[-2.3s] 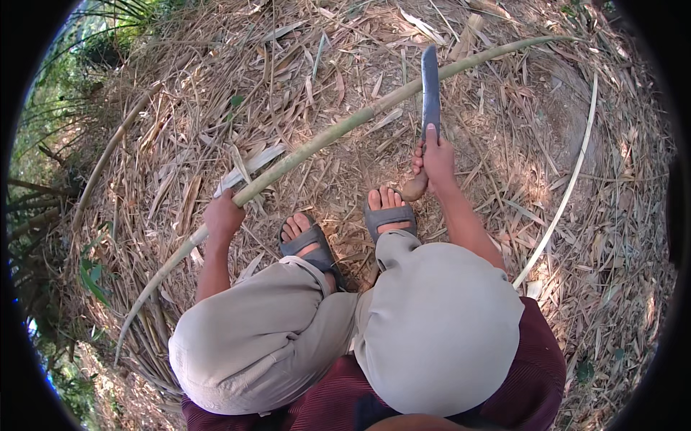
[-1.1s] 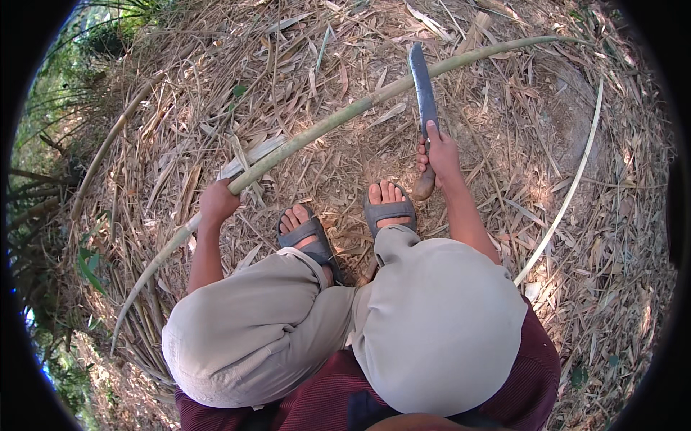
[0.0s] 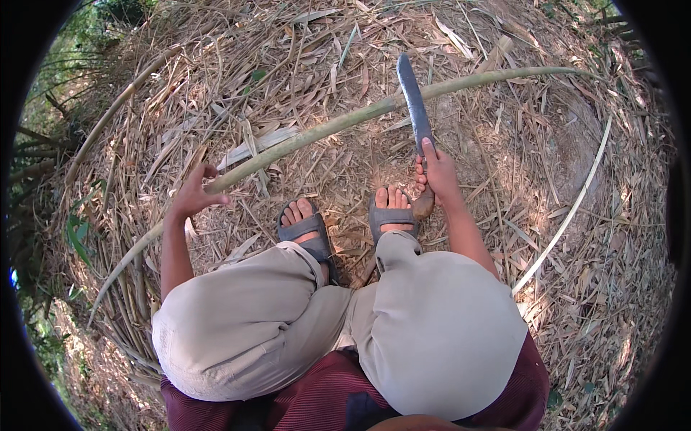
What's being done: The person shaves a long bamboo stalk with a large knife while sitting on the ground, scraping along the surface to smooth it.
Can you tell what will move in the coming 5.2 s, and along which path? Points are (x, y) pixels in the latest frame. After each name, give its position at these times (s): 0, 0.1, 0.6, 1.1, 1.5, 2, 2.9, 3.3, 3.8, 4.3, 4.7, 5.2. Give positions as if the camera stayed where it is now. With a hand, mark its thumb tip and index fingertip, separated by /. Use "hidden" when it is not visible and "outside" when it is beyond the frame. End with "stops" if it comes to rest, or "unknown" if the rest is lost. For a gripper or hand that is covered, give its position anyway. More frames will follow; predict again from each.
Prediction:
long bamboo stalk: (318, 131) (316, 133) (310, 135) (301, 136) (297, 138) (253, 161) (253, 161) (253, 161) (291, 142) (329, 127) stops
large knife with wooden handle: (420, 124) (432, 120) (395, 129) (347, 145) (329, 144) (301, 150) (261, 233) (396, 116) (442, 136) (410, 133) (412, 127) (428, 124)
left hand: (227, 194)/(213, 173) (176, 178)/(183, 190) (170, 190)/(172, 205) (155, 198)/(159, 203) (155, 241)/(151, 233) (127, 326)/(122, 312) (155, 390)/(146, 372) (141, 320)/(144, 308) (249, 181)/(232, 155) (234, 175)/(231, 172) stops
right hand: (426, 139)/(420, 161) (436, 135)/(427, 154) (402, 144)/(396, 164) (360, 161)/(363, 183) (343, 155)/(348, 179) (312, 167)/(321, 189) (277, 236)/(295, 230) (399, 133)/(402, 153) (434, 147)/(428, 166) (412, 154)/(411, 177) (418, 147)/(416, 171) (417, 146)/(410, 168)

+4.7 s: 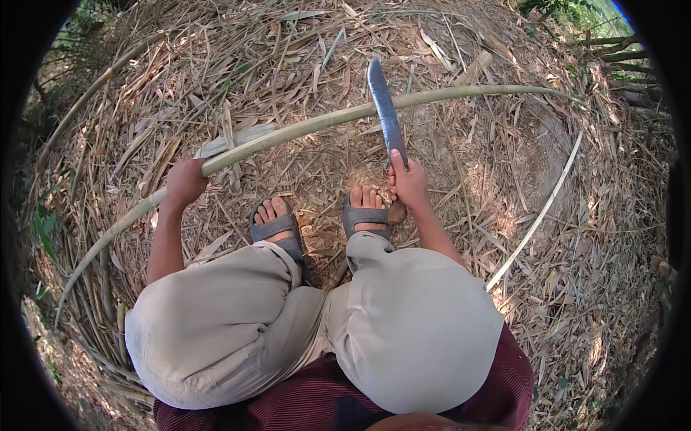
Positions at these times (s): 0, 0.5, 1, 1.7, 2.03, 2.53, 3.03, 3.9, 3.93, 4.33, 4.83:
large knife with wooden handle: (391, 131) (407, 130) (389, 137) (412, 135) (393, 136) (307, 168) (420, 132) (437, 129) (433, 128) (397, 132) (393, 129)
left hand: (203, 178)/(203, 171) (204, 173)/(205, 168) (201, 172)/(201, 169) (205, 173)/(204, 167) (205, 172)/(205, 166) (205, 172)/(203, 168) (219, 180)/(208, 158) (217, 183)/(214, 178) (216, 178)/(214, 173) (224, 172)/(223, 164) (222, 161)/(222, 156)
right hand: (396, 152)/(392, 175) (395, 150)/(386, 171) (394, 155)/(392, 178) (409, 148)/(400, 169) (386, 155)/(382, 178) (328, 181)/(339, 198) (418, 148)/(409, 167) (437, 157)/(422, 176) (432, 156)/(418, 176) (406, 153)/(400, 174) (390, 160)/(387, 175)

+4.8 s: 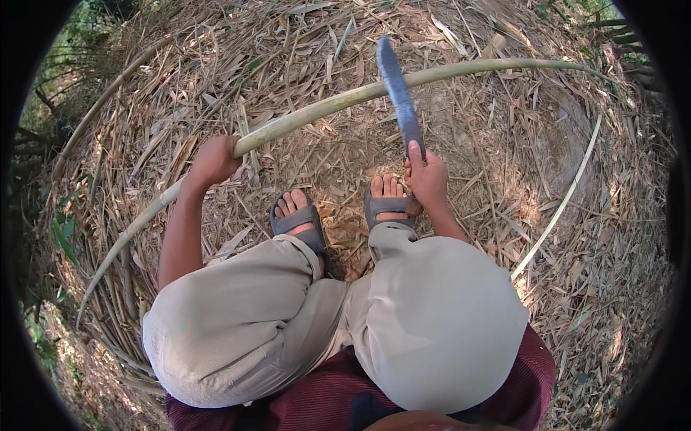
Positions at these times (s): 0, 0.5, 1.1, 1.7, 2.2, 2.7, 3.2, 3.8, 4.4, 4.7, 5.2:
long bamboo stalk: (318, 110) (314, 113) (318, 83) (322, 87) (323, 93) (316, 87) (324, 101) (317, 110) (326, 105) (324, 91) (324, 98)
large knife with wooden handle: (406, 115) (386, 138) (448, 96) (424, 104) (398, 113) (379, 121) (396, 131) (382, 139) (401, 113) (411, 93) (423, 81)
left hand: (236, 159)/(236, 154) (235, 159)/(232, 154) (225, 162)/(217, 156) (225, 163)/(219, 158) (228, 167)/(221, 161) (221, 176)/(212, 165) (214, 207)/(204, 190) (220, 207)/(208, 188) (228, 204)/(209, 189) (229, 194)/(211, 186) (226, 195)/(211, 189)
right hand: (405, 148)/(403, 163) (403, 158)/(404, 176) (428, 126)/(419, 145) (411, 139)/(412, 163) (411, 145)/(413, 165) (412, 148)/(414, 167) (430, 173)/(429, 190) (432, 170)/(437, 188) (424, 155)/(427, 164) (417, 125)/(416, 125) (418, 109)/(432, 81)

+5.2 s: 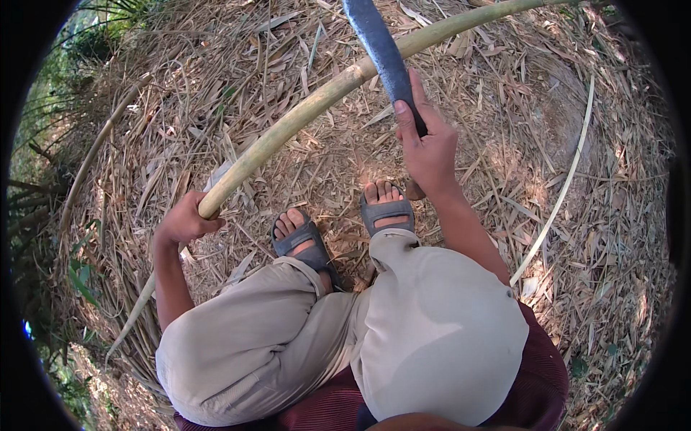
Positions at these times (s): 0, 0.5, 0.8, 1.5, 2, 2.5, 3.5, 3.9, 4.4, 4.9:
long bamboo stalk: (302, 113) (300, 112) (301, 117) (312, 125) (313, 125) (306, 126) (283, 90) (324, 171) (328, 165) (329, 161)
large knife with wooden handle: (394, 79) (394, 82) (390, 88) (399, 97) (402, 99) (385, 117) (382, 105) (403, 141) (390, 150) (379, 156)
left hand: (224, 227)/(208, 223) (218, 225)/(209, 222) (220, 225)/(211, 221) (223, 229)/(215, 221) (225, 227)/(218, 219) (223, 225)/(216, 219) (275, 148)/(251, 126) (298, 209)/(287, 201) (294, 214)/(287, 210) (293, 214)/(282, 213)
right hand: (395, 110)/(404, 77) (395, 117)/(403, 85) (394, 120)/(399, 87) (416, 130)/(417, 87) (420, 135)/(423, 94) (411, 139)/(413, 100) (394, 131)/(394, 120) (411, 162)/(413, 156) (399, 169)/(402, 159) (393, 165)/(389, 148)

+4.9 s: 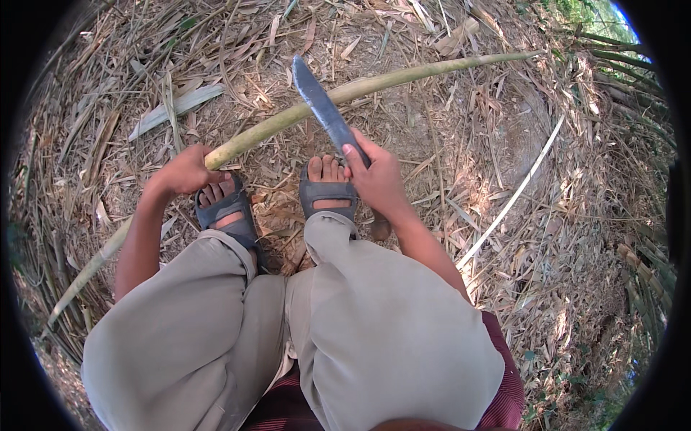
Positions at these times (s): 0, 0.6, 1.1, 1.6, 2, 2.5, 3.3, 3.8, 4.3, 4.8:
long bamboo stalk: (279, 123) (259, 118) (259, 112) (256, 92) (253, 90) (241, 75) (239, 77) (235, 81) (231, 79) (246, 103)
large knife with wooden handle: (338, 130) (321, 133) (334, 121) (346, 100) (327, 98) (334, 75) (310, 80) (286, 89) (321, 90) (341, 93)
left hand: (225, 177)/(212, 174) (219, 176)/(202, 172) (206, 162)/(192, 146) (182, 144)/(188, 135) (182, 140)/(188, 131) (176, 127)/(180, 117) (176, 125)/(179, 115) (177, 125)/(181, 116) (186, 133)/(177, 132) (171, 165)/(172, 155)
right hand: (351, 144)/(351, 124) (344, 154)/(346, 133) (344, 147)/(347, 125) (342, 123)/(346, 104) (320, 121)/(326, 99) (325, 97)/(330, 79) (314, 97)/(315, 81) (301, 104)/(303, 86) (322, 109)/(328, 94) (342, 115)/(351, 89)

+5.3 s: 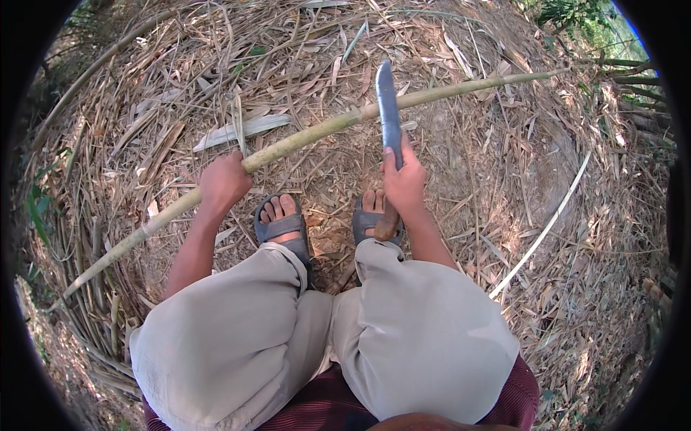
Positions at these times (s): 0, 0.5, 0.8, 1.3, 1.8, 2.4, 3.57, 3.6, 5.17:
long bamboo stalk: (306, 137) (304, 142) (302, 141) (305, 139) (306, 141) (304, 132) (305, 140) (307, 140) (217, 184)
large knife with wooden handle: (391, 134) (378, 135) (353, 151) (381, 136) (395, 137) (399, 126) (397, 134) (406, 133) (438, 151)
left hand: (241, 173)/(238, 165) (242, 178)/(236, 165) (242, 178)/(234, 164) (241, 171)/(232, 157) (242, 177)/(234, 160) (238, 167)/(232, 155) (243, 176)/(237, 161) (244, 175)/(238, 160) (192, 216)/(192, 206)
right hand: (386, 152)/(395, 132) (383, 152)/(391, 128) (368, 167)/(373, 141) (389, 155)/(393, 131) (384, 161)/(389, 140) (395, 147)/(394, 123) (399, 150)/(405, 129) (402, 149)/(407, 127) (436, 170)/(439, 164)

